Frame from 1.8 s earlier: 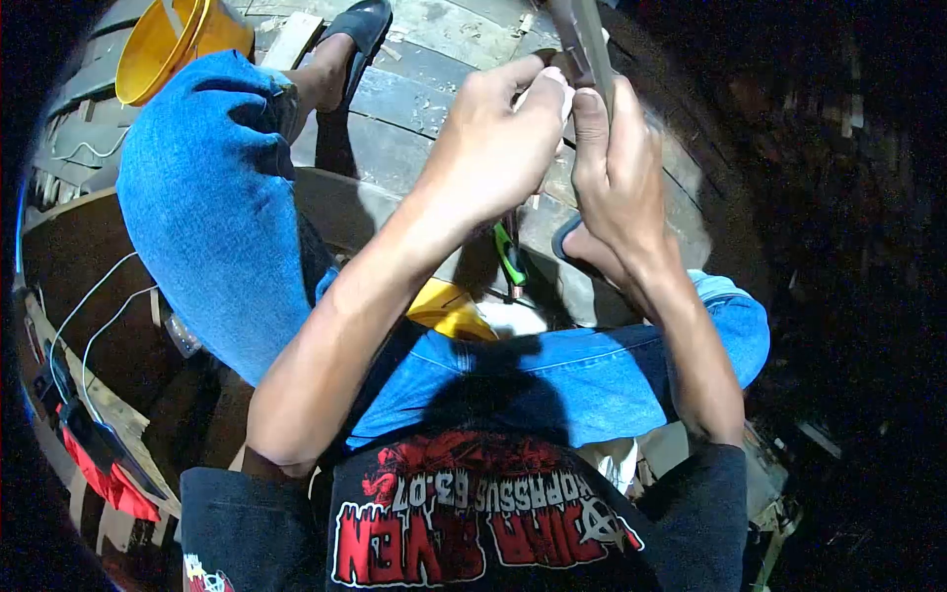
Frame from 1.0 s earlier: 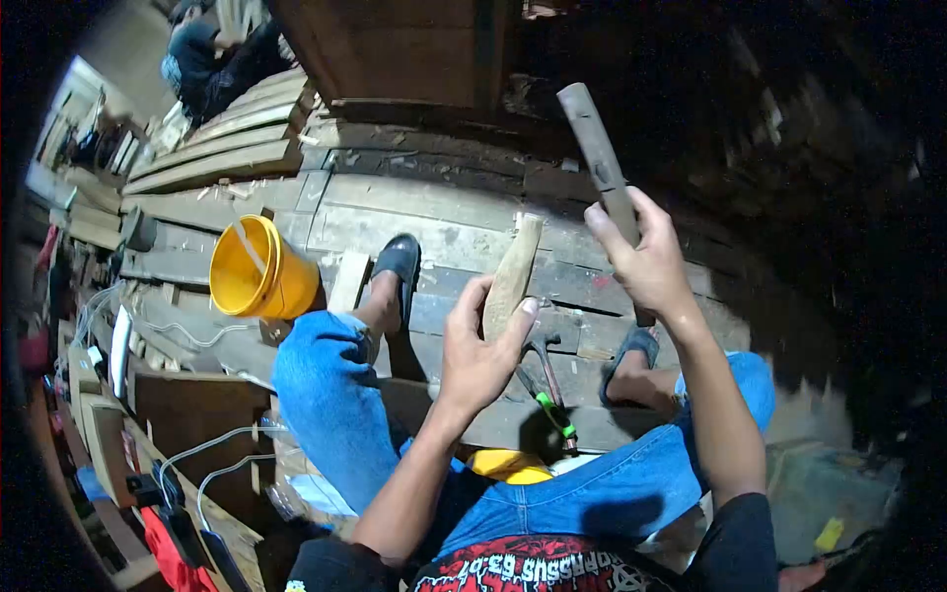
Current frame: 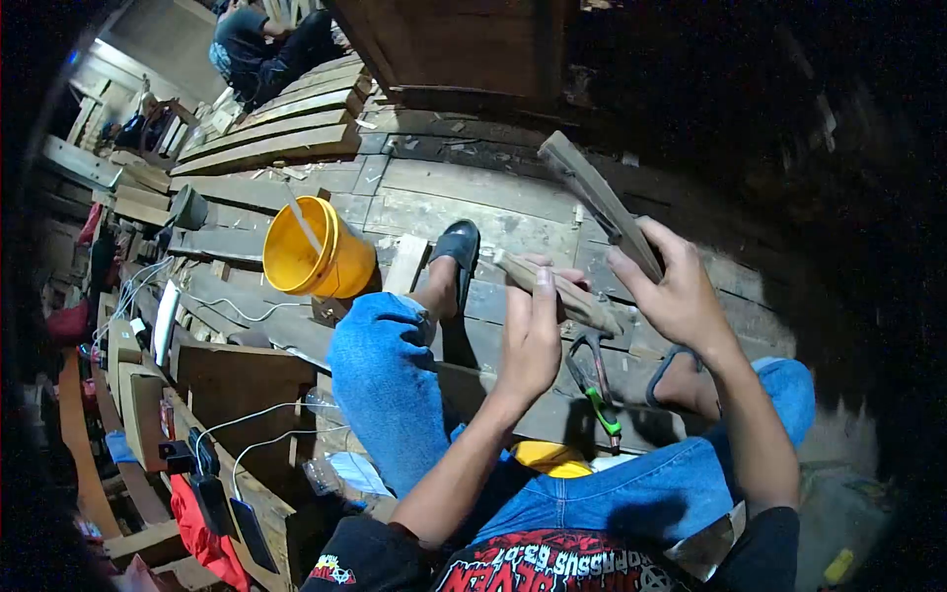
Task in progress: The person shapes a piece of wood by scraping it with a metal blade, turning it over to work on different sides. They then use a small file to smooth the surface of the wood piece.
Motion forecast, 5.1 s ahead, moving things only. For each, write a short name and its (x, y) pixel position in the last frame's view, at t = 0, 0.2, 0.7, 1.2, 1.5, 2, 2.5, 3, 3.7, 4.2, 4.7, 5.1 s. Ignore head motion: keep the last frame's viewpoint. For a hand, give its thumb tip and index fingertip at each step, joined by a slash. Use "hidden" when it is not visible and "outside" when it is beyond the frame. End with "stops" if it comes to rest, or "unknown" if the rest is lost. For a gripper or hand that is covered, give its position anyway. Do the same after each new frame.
tapered pale wood piece: (559, 293) (549, 313) (554, 309) (540, 297) (547, 348) (542, 316) (547, 323) (561, 344) (537, 271) (569, 303) (565, 313) (565, 299)
flat sanding stick file: (624, 229) (615, 233) (588, 240) (576, 248) (570, 254) (565, 271) (573, 269) (587, 280) (615, 256) (613, 269) (607, 267) (598, 259)
left hand: (540, 270)/(552, 261) (539, 269)/(565, 296) (543, 268)/(559, 285) (517, 263)/(546, 286) (508, 258)/(532, 269) (487, 253)/(516, 254) (470, 254)/(492, 268) (394, 248)/(403, 240) (550, 261)/(567, 269) (555, 276)/(570, 272) (566, 284)/(577, 270) (559, 278)/(576, 270)
right hand: (613, 253)/(619, 234) (604, 261)/(610, 242) (589, 274)/(592, 241) (575, 279)/(580, 256) (561, 284)/(567, 261) (548, 320)/(560, 279) (544, 342)/(560, 289) (561, 367)/(574, 315) (613, 256)/(593, 275) (621, 254)/(599, 270) (604, 270)/(604, 258) (605, 259)/(605, 264)

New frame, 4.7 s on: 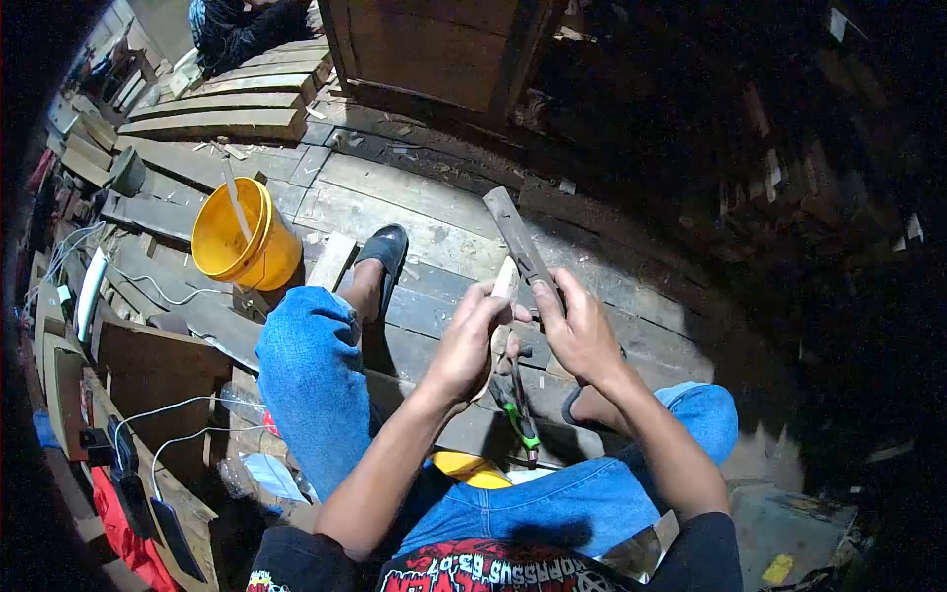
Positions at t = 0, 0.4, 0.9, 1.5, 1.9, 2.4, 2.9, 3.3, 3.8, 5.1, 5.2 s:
tapered pale wood piece: (499, 326) (500, 313) (508, 318) (491, 324) (488, 321) (476, 334) (473, 337) (486, 323) (530, 295) (522, 328) (519, 340)
flat sanding stick file: (543, 286) (536, 277) (539, 278) (515, 283) (523, 274) (522, 283) (526, 284) (539, 255) (667, 222) (573, 274) (565, 274)
left hand: (503, 298)/(514, 286) (497, 291)/(513, 285) (496, 289)/(521, 284) (482, 286)/(507, 300) (483, 287)/(509, 294) (475, 281)/(503, 293) (476, 284)/(506, 296) (478, 290)/(507, 299) (523, 298)/(534, 282) (525, 310)/(522, 288) (527, 314)/(532, 303)
right hand: (541, 288)/(541, 277) (544, 277)/(540, 282) (532, 281)/(541, 277) (519, 288)/(537, 285) (518, 290)/(539, 282) (516, 298)/(537, 289) (514, 294)/(536, 286) (525, 270)/(543, 264) (665, 185)/(643, 197) (541, 302)/(548, 291) (537, 302)/(541, 292)

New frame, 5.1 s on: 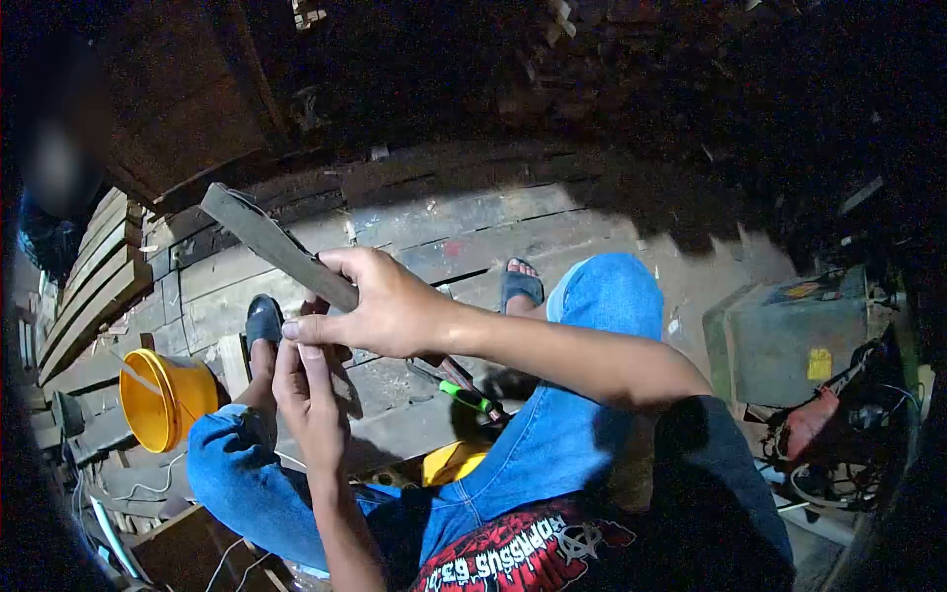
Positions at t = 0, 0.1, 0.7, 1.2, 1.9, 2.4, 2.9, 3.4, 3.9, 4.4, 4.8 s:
tapered pale wood piece: (329, 355) (326, 373) (321, 356) (321, 379) (301, 405) (309, 413) (299, 381) (299, 346) (304, 362) (313, 381) (304, 382)
flat sanding stick file: (323, 281) (313, 288) (319, 268) (324, 271) (327, 290) (316, 324) (318, 324) (330, 304) (327, 299) (314, 316) (309, 304)
left hand: (312, 343)/(310, 316) (308, 348)/(322, 326) (304, 344)/(323, 345) (303, 350)/(315, 352) (243, 361)/(291, 365) (215, 366)/(248, 390) (211, 362)/(213, 337) (278, 340)/(292, 319) (271, 340)/(285, 313) (289, 346)/(285, 311) (269, 346)/(272, 309)
right hand: (300, 336)/(317, 312) (297, 338)/(309, 319) (293, 290)/(311, 306) (301, 299)/(316, 303) (308, 330)/(321, 321) (300, 372)/(312, 351) (313, 401)/(320, 357) (308, 376)/(316, 333) (311, 281)/(306, 280) (316, 324)/(283, 266) (321, 315)/(269, 267)

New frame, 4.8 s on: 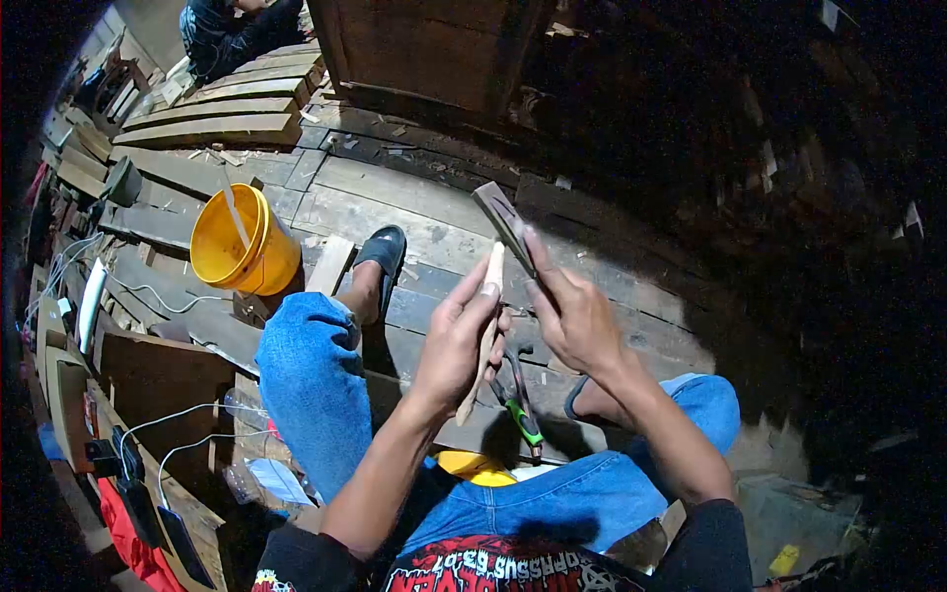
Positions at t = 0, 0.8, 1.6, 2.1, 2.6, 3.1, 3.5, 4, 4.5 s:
tapered pale wood piece: (485, 333) (475, 339) (464, 320) (488, 334) (493, 330) (494, 334) (482, 336) (498, 335) (485, 345)
flat sanding stick file: (539, 278) (507, 289) (502, 285) (511, 280) (523, 270) (530, 273) (516, 289) (525, 297) (527, 310)
left hand: (490, 287)/(488, 257) (481, 290)/(474, 255) (474, 289)/(462, 255) (487, 290)/(479, 259) (496, 301)/(488, 263) (498, 298)/(497, 263) (490, 293)/(486, 260) (503, 296)/(498, 259) (490, 288)/(510, 267)
right hand: (533, 292)/(531, 228) (513, 311)/(516, 241) (504, 312)/(508, 243) (512, 312)/(514, 244) (523, 296)/(527, 229) (531, 298)/(535, 235) (520, 307)/(524, 239) (517, 318)/(530, 252) (529, 324)/(543, 258)

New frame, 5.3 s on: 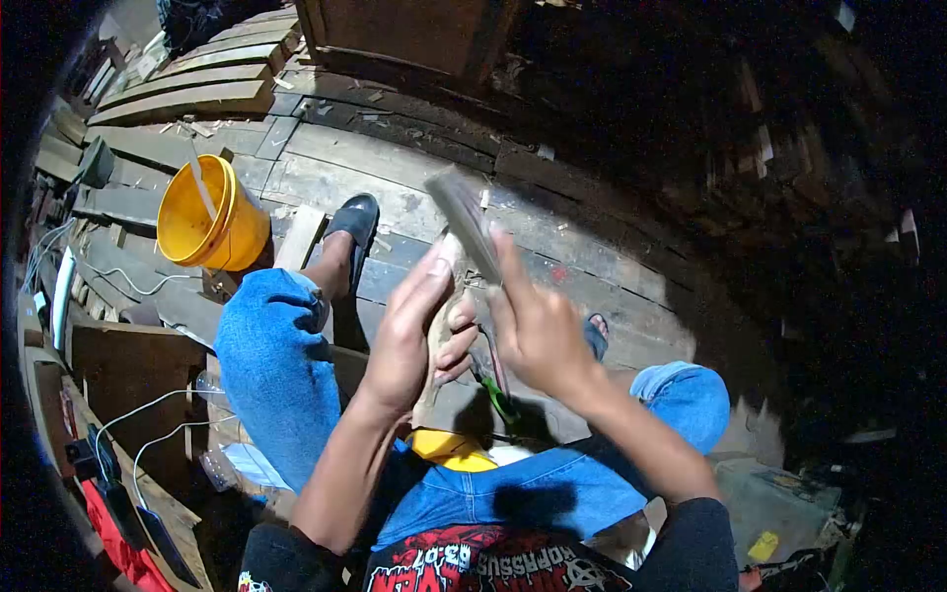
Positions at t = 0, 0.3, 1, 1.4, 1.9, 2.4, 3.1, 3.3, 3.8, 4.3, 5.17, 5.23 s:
tapered pale wood piece: (438, 326) (426, 314) (405, 285) (449, 314) (471, 324) (476, 323) (454, 345) (446, 339) (460, 343) (468, 330) (459, 315) (456, 313)
flat sanding stick file: (491, 271) (487, 256) (594, 171) (639, 181) (632, 209) (604, 217) (567, 234) (557, 236) (544, 244) (540, 247) (531, 270) (529, 275)
left hand: (440, 267)/(465, 239) (428, 252)/(453, 226) (392, 284)/(424, 212) (444, 275)/(488, 236) (460, 253)/(488, 298) (464, 261)/(491, 261) (405, 245)/(462, 303) (405, 246)/(462, 302) (452, 261)/(476, 283) (425, 250)/(468, 248) (385, 245)/(414, 237) (379, 244)/(407, 236)
right hand: (492, 296)/(503, 225) (488, 284)/(494, 212) (565, 168)/(580, 150) (607, 185)/(608, 175) (604, 221)/(607, 195) (575, 230)/(581, 201) (541, 252)/(553, 215) (532, 256)/(543, 220) (524, 263)/(535, 232) (521, 268)/(531, 237) (485, 333)/(493, 261) (482, 346)/(490, 263)

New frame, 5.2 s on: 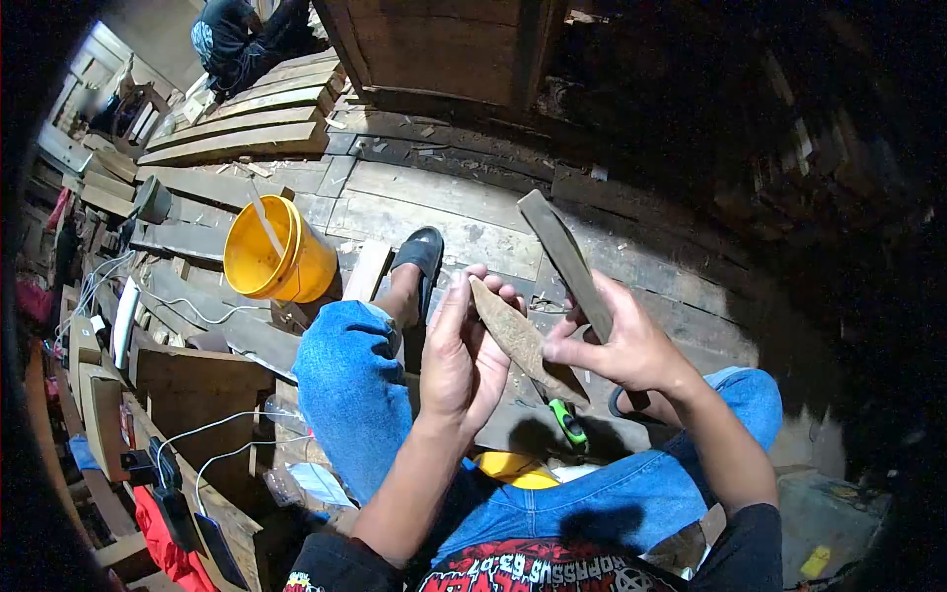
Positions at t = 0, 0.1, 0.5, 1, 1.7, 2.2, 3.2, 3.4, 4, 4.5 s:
tapered pale wood piece: (522, 340) (520, 339) (521, 320) (553, 296) (523, 334) (525, 342) (533, 337) (532, 335) (546, 342) (539, 337)
flat sanding stick file: (587, 296) (585, 301) (584, 299) (597, 285) (577, 314) (587, 291) (614, 306) (613, 302) (605, 305) (602, 291)
left hand: (452, 280)/(478, 271) (447, 279)/(472, 271) (429, 278)/(451, 256) (455, 278)/(475, 286) (502, 287)/(523, 277) (522, 303)/(518, 287) (523, 309)/(545, 291) (530, 313)/(545, 292) (543, 321)/(562, 298) (540, 309)/(551, 290)
right hand: (547, 356)/(552, 289) (544, 368)/(550, 291) (547, 366)/(572, 283) (551, 342)/(576, 266) (556, 334)/(560, 300) (587, 287)/(583, 264) (612, 259)/(591, 272) (611, 261)/(589, 264) (610, 264)/(585, 269) (603, 265)/(592, 242)

